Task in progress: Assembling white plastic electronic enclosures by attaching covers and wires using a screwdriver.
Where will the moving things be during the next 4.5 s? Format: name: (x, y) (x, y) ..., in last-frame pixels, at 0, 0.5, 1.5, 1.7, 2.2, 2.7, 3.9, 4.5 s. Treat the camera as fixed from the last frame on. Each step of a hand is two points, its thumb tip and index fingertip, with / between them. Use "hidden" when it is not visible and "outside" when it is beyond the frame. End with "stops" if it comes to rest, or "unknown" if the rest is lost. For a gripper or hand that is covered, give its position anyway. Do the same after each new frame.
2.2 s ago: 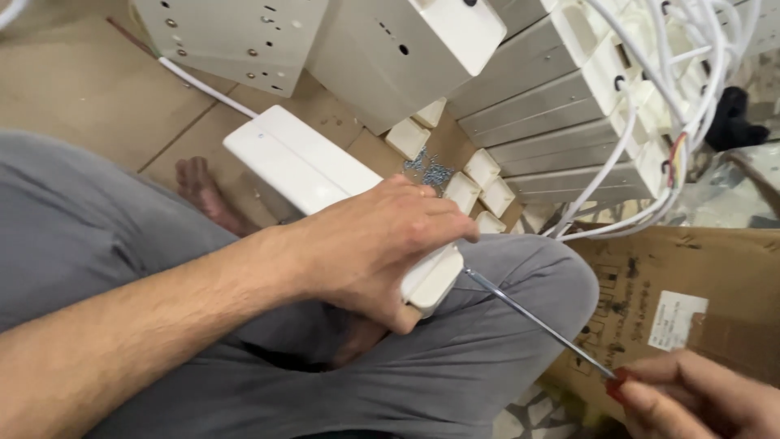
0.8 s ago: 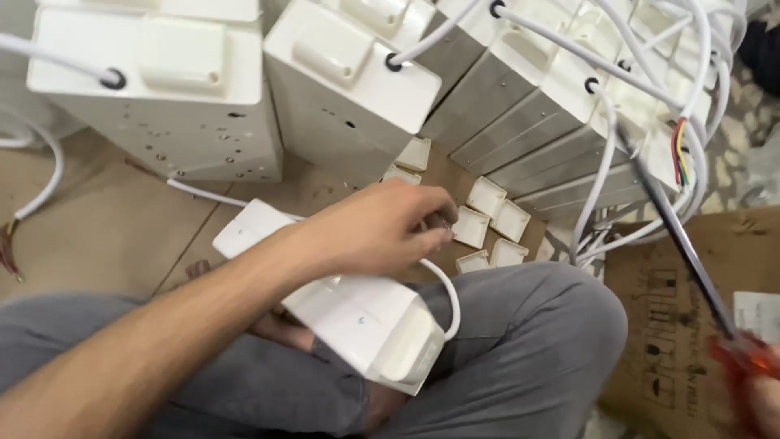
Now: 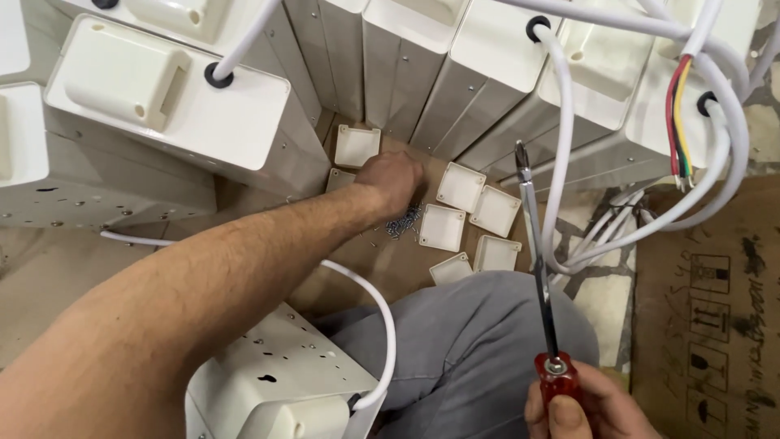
white enclosure with cover and cable: (280, 384) (280, 384) (280, 384) (280, 384) (280, 384) (280, 384) (266, 357) (277, 355)
red-handled screwdriver: (546, 317) (558, 319) (495, 364) (498, 363) (501, 377) (594, 341) outside outside
small metal screw: hidden hidden (284, 273) (282, 271) (285, 286) (470, 160) (426, 375) (420, 385)
left hand: (399, 188)/(405, 184) (426, 208)/(424, 201) (250, 255)/(297, 264) (249, 256)/(295, 264) (252, 262)/(292, 266) outside/(264, 325) outside/(296, 408) outside/(305, 387)
right hand: (563, 372)/(553, 351) (572, 383)/(568, 359) (533, 418)/(548, 388) (537, 417)/(552, 386) outside/(554, 393) (676, 433)/(643, 405) outside outside

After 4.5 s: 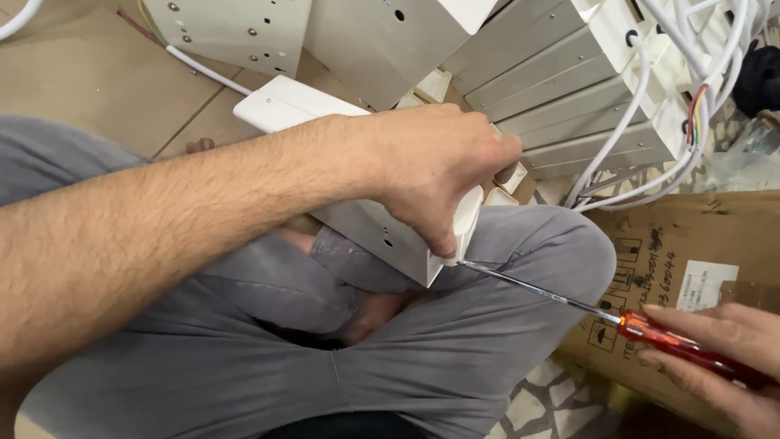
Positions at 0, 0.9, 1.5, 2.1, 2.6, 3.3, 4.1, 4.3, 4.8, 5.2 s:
white enclosure with cover and cable: (360, 201) (343, 167) (334, 164) (337, 164) (328, 162) (327, 162) (330, 163) (328, 157) (330, 164) (332, 162)
red-handled screwdriver: (613, 318) (581, 326) (558, 358) (573, 351) (574, 357) (561, 354) (570, 350) (566, 353) (569, 360) (562, 341)
left hand: (438, 252)/(481, 175) (489, 212)/(479, 171) (483, 214)/(449, 200) (478, 207)/(451, 200) (473, 210)/(448, 201) (470, 209)/(443, 200) (465, 209)/(443, 203) (468, 210)/(446, 202) (465, 212)/(445, 203) (472, 195)/(468, 174)
right hand: (658, 365)/(655, 305) (617, 361)/(619, 326) (606, 407)/(600, 370) (612, 406)/(620, 357) (615, 407)/(609, 374) (603, 390)/(610, 363) (602, 374)/(616, 348) (608, 387)/(617, 366) (616, 389)/(610, 362) (622, 402)/(613, 356)

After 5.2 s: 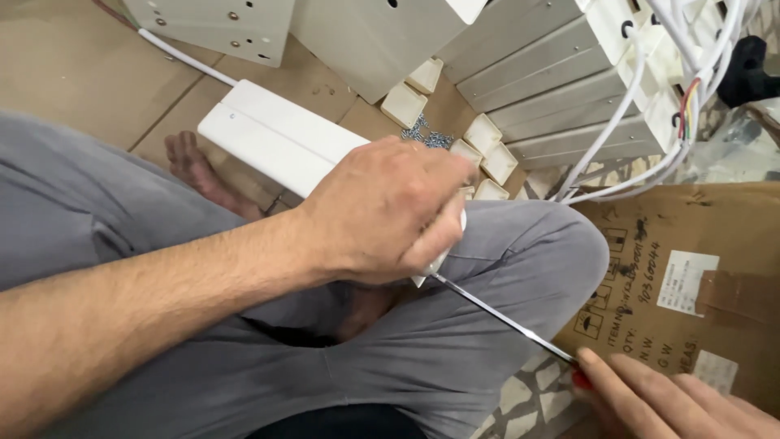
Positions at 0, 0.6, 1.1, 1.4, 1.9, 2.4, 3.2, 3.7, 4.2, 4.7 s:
white enclosure with cover and cable: (311, 162) (302, 164) (305, 168) (302, 167) (314, 159) (326, 161) (325, 167) stops
red-handled screwdriver: (546, 344) (539, 363) (543, 357) (537, 353) (506, 336) (534, 321) (567, 303) (574, 311) (560, 309) (582, 312)
left hand: (458, 208)/(455, 184) (443, 175)/(454, 132) (440, 180)/(452, 134) (436, 182)/(448, 134) (443, 179)/(456, 120) (438, 177)/(455, 144) (448, 187)/(464, 160) (443, 190)/(462, 153) (440, 196)/(461, 156) (439, 189)/(461, 150)
right hand: (602, 405)/(595, 360) (621, 389)/(620, 380) (586, 399)/(594, 370) (590, 397)/(590, 376) (579, 347)/(584, 326) (595, 363)/(579, 343) (594, 353)/(606, 307) (597, 316)/(605, 286) (602, 339)/(601, 309) (606, 344)/(605, 301)

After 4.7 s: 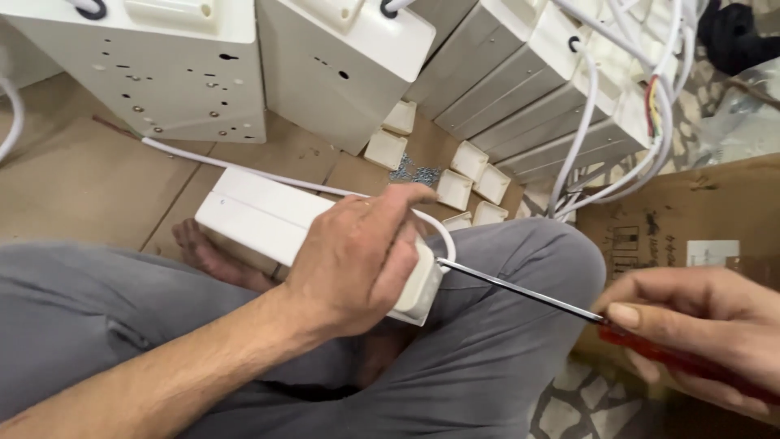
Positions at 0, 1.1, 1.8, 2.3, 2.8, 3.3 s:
white enclosure with cover and cable: (305, 238) (295, 233) (293, 237) (297, 238) (292, 237) (289, 239)
red-handled screwdriver: (597, 320) (593, 310) (595, 317) (591, 315) (591, 314) (594, 369)
right hand: (628, 350)/(619, 304) (635, 362)/(637, 312) (652, 345)/(634, 332) (630, 353)/(629, 314) (631, 359)/(629, 305) (636, 400)/(618, 348)

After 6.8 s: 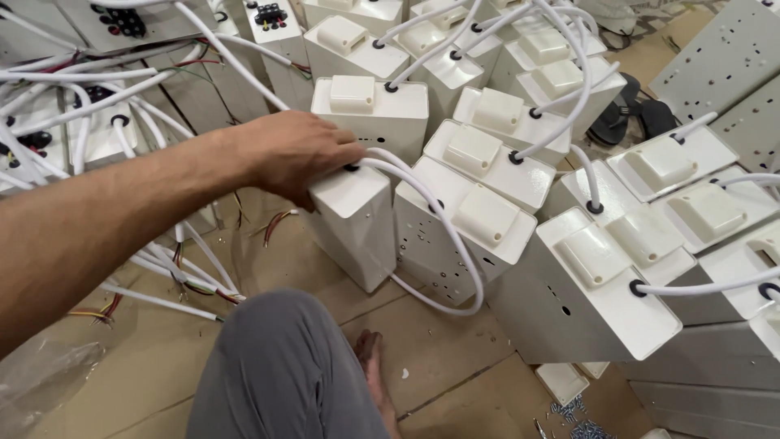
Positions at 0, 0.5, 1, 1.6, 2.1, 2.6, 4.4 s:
white enclosure with cover and cable: (351, 217) (340, 180) (349, 171) stops
white enclosure with black terminal block: (122, 137) (122, 137) (122, 137) (119, 131) (146, 150) (121, 206) (511, 352)
left hand: (310, 212)/(361, 161) (329, 195)/(340, 139) (325, 148)/(314, 77) (115, 118)/(87, 101) (133, 182)/(111, 147) (142, 270)/(69, 227) (501, 376)/(531, 266)

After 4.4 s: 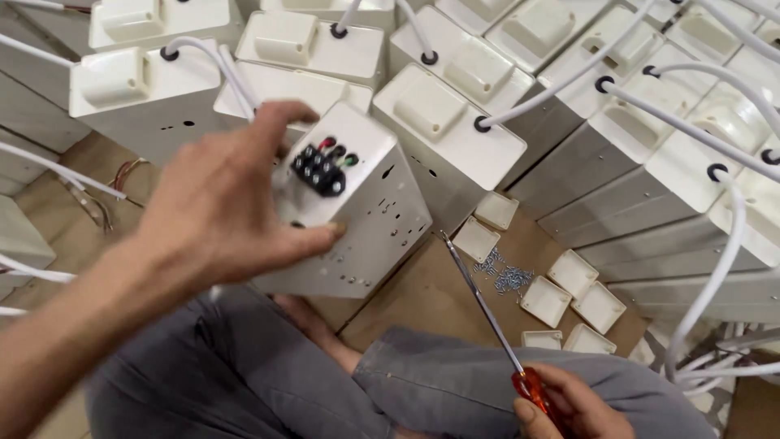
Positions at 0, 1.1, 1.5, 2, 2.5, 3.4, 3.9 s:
red-handled screwdriver: (506, 348) (570, 341) (587, 340) (607, 350) hidden hidden hidden
white enclosure with black terminal block: (347, 207) (376, 261) (411, 364) (403, 335) (414, 356) (409, 347) (409, 347)
small white plastic cover: (475, 239) (475, 239) (475, 239) (475, 239) (475, 239) (477, 235) (474, 269)
left hand: (324, 229)/(307, 108) (353, 234)/(419, 244) (384, 379)/(458, 333) outside (383, 377)/(457, 310) (424, 270)/(442, 226) (457, 286)/(472, 220)
right hand: (521, 438)/(529, 404) (560, 407)/(567, 373) (576, 404)/(574, 368) (594, 418)/(592, 386) outside (478, 255)/(490, 245) (496, 277)/(483, 270)

